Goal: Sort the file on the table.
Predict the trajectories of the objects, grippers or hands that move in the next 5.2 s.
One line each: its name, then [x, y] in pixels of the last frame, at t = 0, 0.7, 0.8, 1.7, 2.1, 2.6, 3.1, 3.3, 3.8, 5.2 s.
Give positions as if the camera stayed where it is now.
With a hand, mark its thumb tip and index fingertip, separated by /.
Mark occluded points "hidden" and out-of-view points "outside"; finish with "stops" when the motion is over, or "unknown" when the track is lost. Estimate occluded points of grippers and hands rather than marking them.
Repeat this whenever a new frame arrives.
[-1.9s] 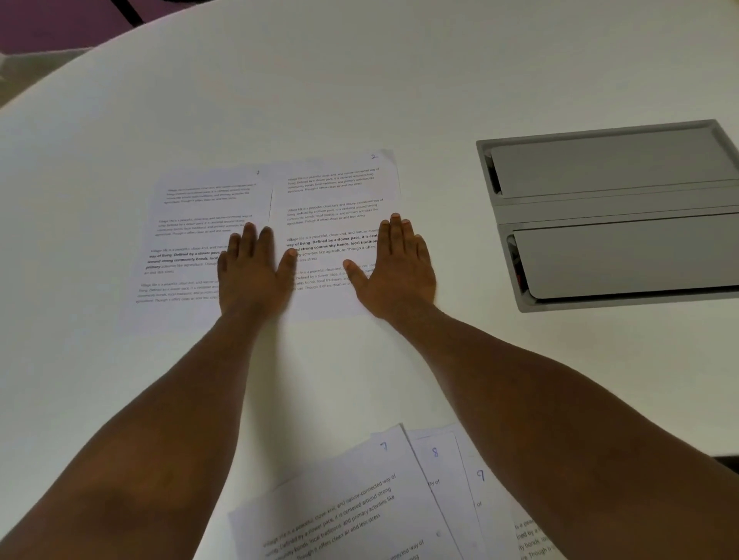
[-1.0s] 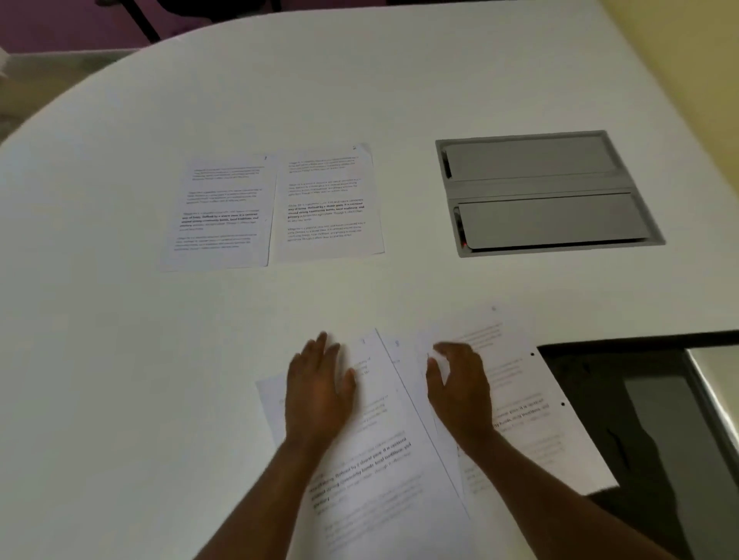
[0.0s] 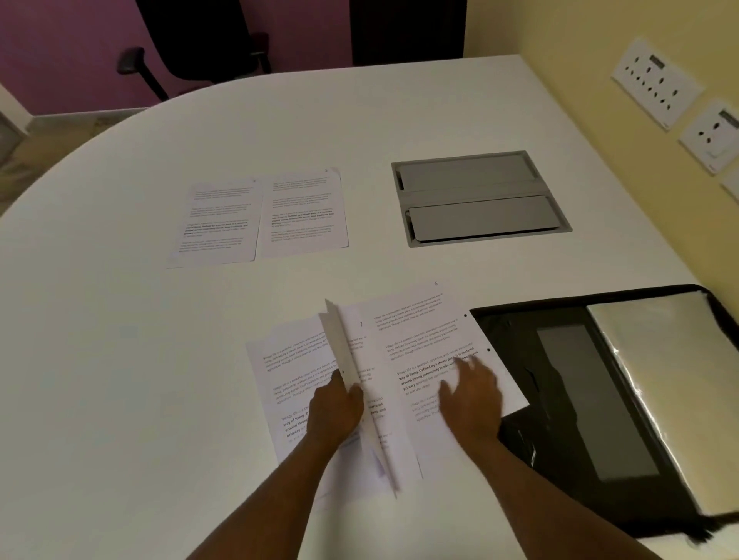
printed sheet numbered 3: [436, 364] [408, 366] [408, 366] [406, 367] [408, 367] [412, 369] [412, 368] [412, 368] [414, 367] [466, 185]
printed sheet numbered 9: [352, 375] [328, 352] [321, 347] hidden hidden hidden hidden hidden hidden [370, 324]
left hand: [356, 382]/[348, 374] [350, 364]/[352, 362] [347, 361]/[354, 367] [363, 377]/[352, 364] [378, 374]/[350, 344] [392, 385]/[358, 350] [394, 384]/[359, 350] [394, 384]/[359, 349] [394, 384]/[359, 350] [421, 346]/[374, 328]
right hand: [438, 384]/[456, 361] [371, 406]/[377, 401] [347, 427]/[353, 417] [415, 384]/[436, 371] [411, 389]/[441, 352] [406, 388]/[434, 370] [406, 387]/[434, 367] [405, 388]/[440, 365] [417, 386]/[436, 363] [524, 212]/[512, 222]

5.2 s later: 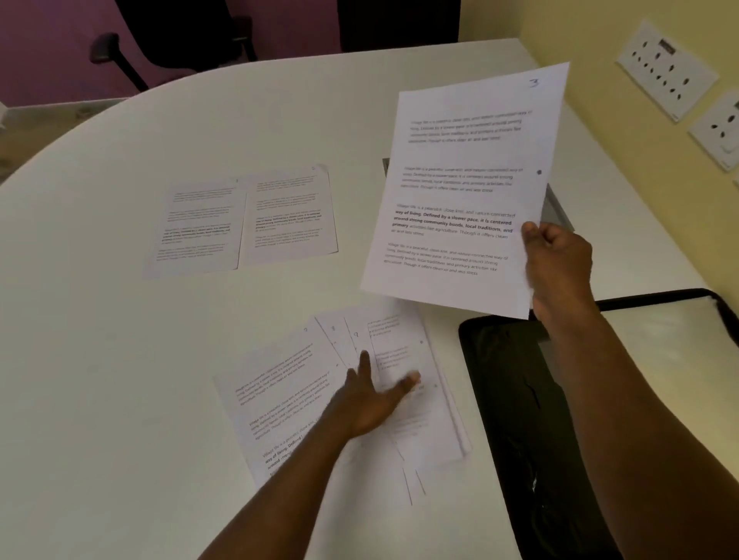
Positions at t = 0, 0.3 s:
printed sheet numbered 3: [462, 194] [411, 192]
left hand: [414, 371]/[364, 346] [332, 232]/[336, 232]
right hand: [527, 224]/[514, 235] [465, 196]/[460, 208]

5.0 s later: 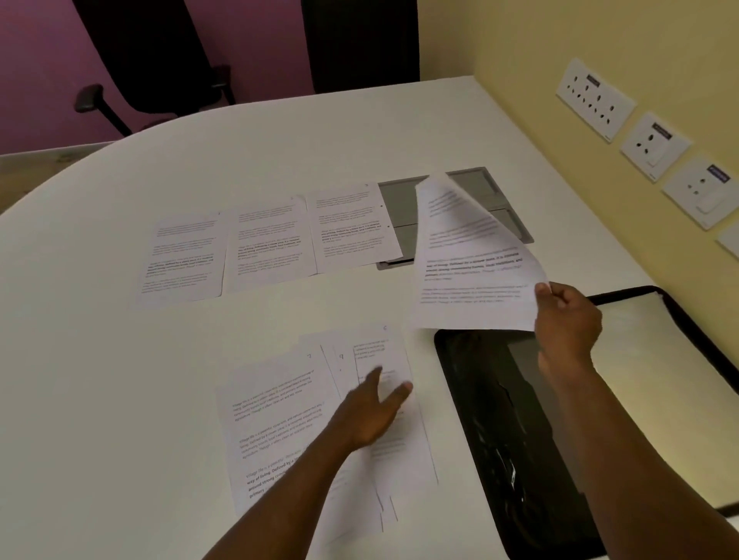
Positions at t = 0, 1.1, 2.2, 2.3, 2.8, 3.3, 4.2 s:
printed sheet numbered 4: [471, 263] [431, 209] stops
printed sheet numbered 5: hidden hidden hidden hidden hidden [386, 422] [435, 338]
printed sheet numbered 6: [390, 369] [390, 369] [390, 369] [390, 369] [354, 386] [340, 418] [358, 419]
left hand: [408, 379]/[383, 359] [415, 238]/[405, 227] [363, 441]/[347, 416] [363, 453]/[330, 418] [343, 441]/[330, 461] [316, 452]/[315, 469] [361, 445]/[333, 446]
right hand: [542, 285]/[540, 289] [472, 210]/[475, 212] [421, 418]/[426, 405] [418, 432]/[429, 416] [360, 466]/[367, 449] [402, 458]/[428, 438] [496, 357]/[497, 365]

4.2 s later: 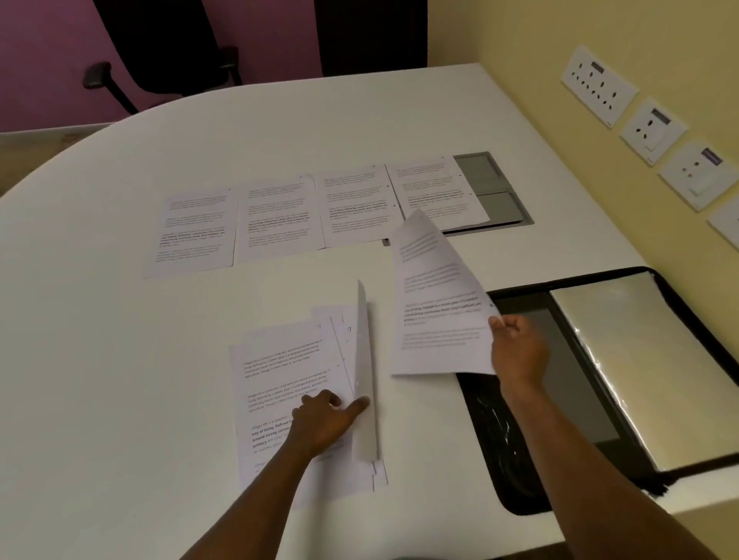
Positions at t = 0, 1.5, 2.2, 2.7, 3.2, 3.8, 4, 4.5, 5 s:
printed sheet numbered 5: [439, 303] [476, 208] [504, 178] [499, 182] stops
printed sheet numbered 6: [365, 375] [451, 302] [451, 302] [451, 302] [451, 302] [393, 373] [384, 381] [379, 390] [374, 336]
left hand: [368, 397]/[340, 402] [436, 231]/[424, 214] [483, 192]/[474, 184] [480, 197]/[471, 188] [426, 257]/[422, 253] [291, 428]/[245, 424] [286, 441]/[239, 444] [287, 445]/[239, 423] [283, 442]/[275, 406]
right hand: [495, 319]/[496, 327] [525, 218]/[519, 223] [542, 180]/[543, 183] [542, 183]/[549, 184] [482, 249]/[479, 248] [408, 396]/[408, 391] [379, 419]/[384, 410] [396, 414]/[426, 401] [429, 353]/[434, 358]

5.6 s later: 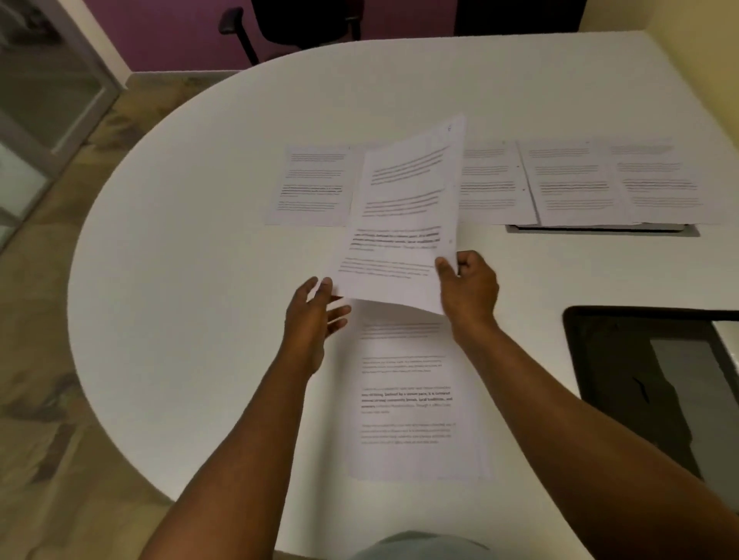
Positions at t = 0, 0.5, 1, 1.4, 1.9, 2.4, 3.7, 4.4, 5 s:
printed sheet numbered 6: [401, 225] [273, 263] [253, 278] stops
printed sheet numbered 7: [406, 393] [406, 393] [406, 393] [406, 393] [406, 393] [409, 388] [420, 336] [341, 283] [343, 281]
left hand: [329, 284]/[322, 280] [216, 318]/[214, 303] [197, 323]/[194, 314] [247, 328]/[212, 323] [318, 360]/[298, 349] [376, 400]/[349, 387] [358, 344]/[365, 338] [294, 285]/[290, 278] [312, 300]/[300, 289]
right hand: [444, 255]/[449, 258] [302, 287]/[306, 293] [281, 305]/[287, 309] [270, 314]/[278, 296] [357, 359]/[365, 341] [448, 400]/[477, 383] [481, 343]/[481, 349] [386, 291]/[389, 294] [400, 310]/[411, 308]

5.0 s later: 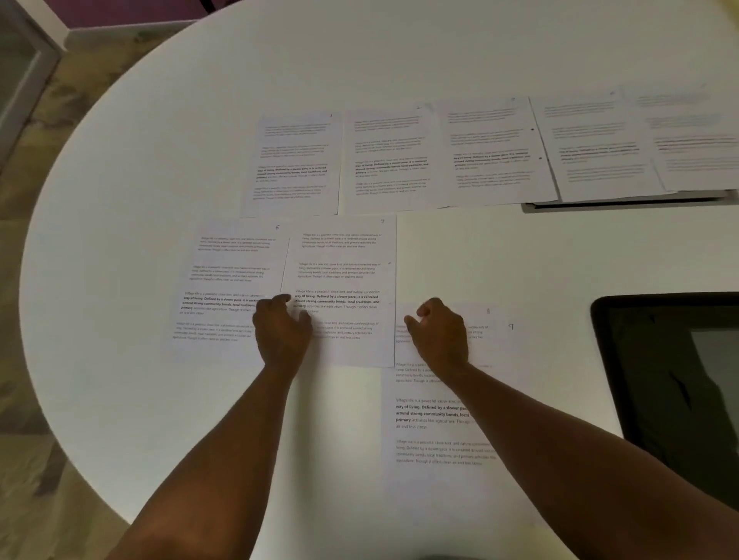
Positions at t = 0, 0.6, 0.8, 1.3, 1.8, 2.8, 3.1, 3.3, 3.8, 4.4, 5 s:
printed sheet numbered 6: [227, 294] [227, 294] [227, 294] [224, 294] [221, 290] [161, 290] stops
printed sheet numbered 7: [338, 291] [339, 302] [339, 302] [335, 295] [326, 285] [274, 281] [271, 286] stops
printed sheet numbered 8: [445, 410] [445, 410] [445, 410] [445, 410] [445, 410] [445, 410] [445, 410] [445, 410] [434, 389] [437, 392] [484, 404]
left hand: [305, 313]/[289, 299] [398, 435]/[375, 409] [381, 429]/[354, 399] [278, 372]/[244, 350] [258, 357]/[233, 338] [223, 345]/[192, 333] [347, 390]/[328, 372] [410, 413]/[372, 397] [421, 426]/[379, 409] [425, 436]/[405, 416] [469, 437]/[466, 418]
right hand: [407, 318]/[419, 315] [454, 422]/[476, 391] [435, 423]/[453, 378] [341, 378]/[346, 328] [316, 355]/[321, 315] [285, 350]/[297, 318] [413, 385]/[424, 365] [461, 405]/[488, 384] [485, 427]/[528, 414] [494, 429]/[541, 416] [548, 457]/[601, 444]

